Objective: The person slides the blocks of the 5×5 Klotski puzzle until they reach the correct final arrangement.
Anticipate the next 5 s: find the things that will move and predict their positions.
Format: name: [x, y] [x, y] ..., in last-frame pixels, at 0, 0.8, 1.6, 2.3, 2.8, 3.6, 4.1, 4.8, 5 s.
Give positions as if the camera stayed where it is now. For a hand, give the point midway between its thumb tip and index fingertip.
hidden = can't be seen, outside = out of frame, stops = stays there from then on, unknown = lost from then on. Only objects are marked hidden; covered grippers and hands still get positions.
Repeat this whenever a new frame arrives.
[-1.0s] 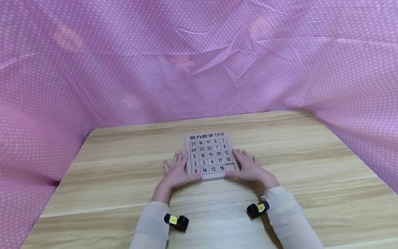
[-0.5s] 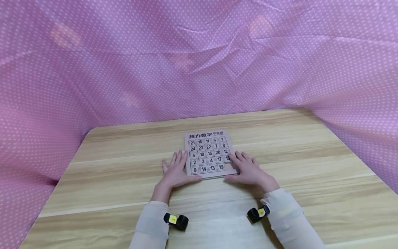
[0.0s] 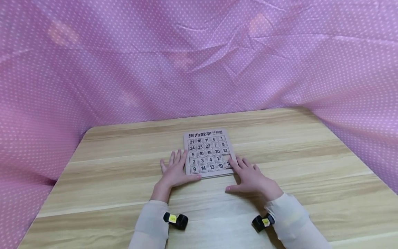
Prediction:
number 18 tile: [229, 164] [229, 166] [229, 166] [229, 166] [229, 166] hidden hidden [219, 165] [219, 164]
number 17 tile: [219, 158] [219, 158] [223, 158] stops
number 9 tile: [195, 169] [195, 169] [195, 169] [194, 169] [193, 167] [189, 160] stops
number 14 tile: [203, 168] [203, 168] [203, 168] [203, 168] [203, 168] [203, 168] [199, 168] [194, 168] [194, 167]
number 13 tile: [212, 167] [212, 167] [212, 167] [212, 167] [212, 167] [212, 167] [208, 167] [203, 167] [202, 167]
number 19 tile: [221, 166] [221, 166] [221, 166] [221, 166] [221, 166] [221, 166] [217, 166] [211, 166] [211, 165]
right hand: [224, 172] [194, 177] unknown

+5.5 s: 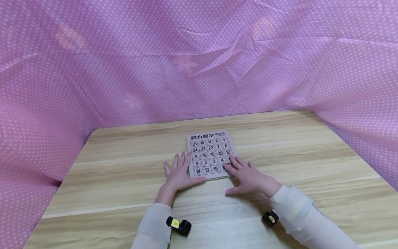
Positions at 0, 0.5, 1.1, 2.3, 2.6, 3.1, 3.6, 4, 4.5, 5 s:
number 18 tile: [224, 168] [224, 168] [224, 168] [224, 168] [224, 168] [224, 168] [224, 168] [224, 168] [218, 169] [215, 168]
number 17 tile: [230, 161] [232, 167] hidden hidden [232, 166] [232, 166] [230, 167] [228, 167] [226, 168] [223, 167]
number 14 tile: [198, 172] [198, 172] [198, 172] [198, 172] [197, 170] [197, 164] stops
number 13 tile: [207, 170] [207, 170] [207, 170] [207, 170] [207, 170] [207, 170] [207, 170] [207, 170] [200, 172] [198, 172]
number 19 tile: [216, 169] [216, 169] [216, 169] [216, 169] [216, 169] [216, 169] [216, 169] [216, 169] [209, 170] [207, 170]
right hand: [222, 177] [224, 185] [202, 178] [203, 181] [200, 181] [197, 176] [209, 175] unknown

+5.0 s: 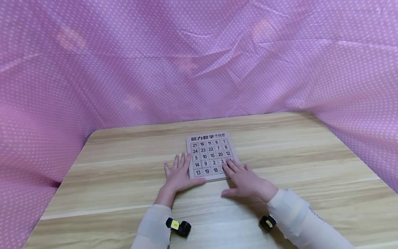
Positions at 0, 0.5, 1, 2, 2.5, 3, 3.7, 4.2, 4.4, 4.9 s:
number 4 tile: [229, 162] [228, 164] hidden hidden hidden [234, 169] [234, 169] [231, 169] [230, 169] [228, 170]
number 9 tile: [206, 164] [206, 164] [206, 164] [214, 163] [218, 163] stops
number 14 tile: [197, 165] [197, 165] [197, 165] [203, 165] [207, 164] stops

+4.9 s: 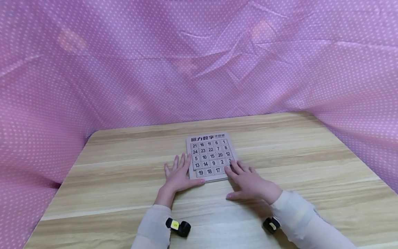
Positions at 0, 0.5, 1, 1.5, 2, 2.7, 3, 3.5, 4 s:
number 2 tile: [222, 162] [222, 162] [222, 162] [222, 162] [222, 162] [228, 161] stops
number 14 tile: [206, 164] [206, 164] [206, 164] [206, 164] [206, 164] [210, 164] [212, 164] stops
number 13 tile: [197, 165] [197, 165] [197, 165] [197, 165] [197, 165] [201, 165] [203, 165] stops

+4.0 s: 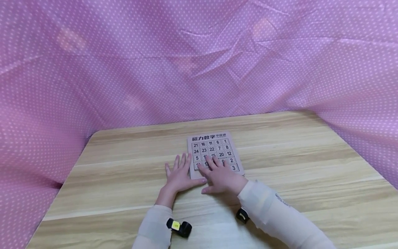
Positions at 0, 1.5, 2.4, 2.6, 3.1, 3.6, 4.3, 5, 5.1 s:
number 3 tile: [234, 168] [228, 169] [226, 169] [225, 169] [225, 169] hidden hidden hidden hidden
number 2 tile: [231, 160] [231, 160] [232, 167] [233, 168] hidden hidden hidden [234, 168] [234, 168]

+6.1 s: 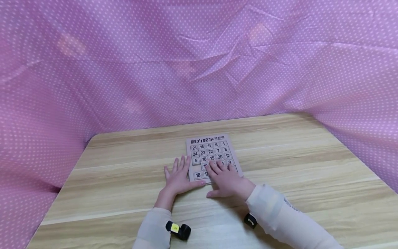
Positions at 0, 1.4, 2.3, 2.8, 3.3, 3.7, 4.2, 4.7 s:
number 17 tile: [206, 174] hidden [204, 175] [199, 176] stops
right hand: [203, 180] [203, 182] [217, 189] [213, 189] [221, 178] [224, 186] [224, 188] [197, 182]

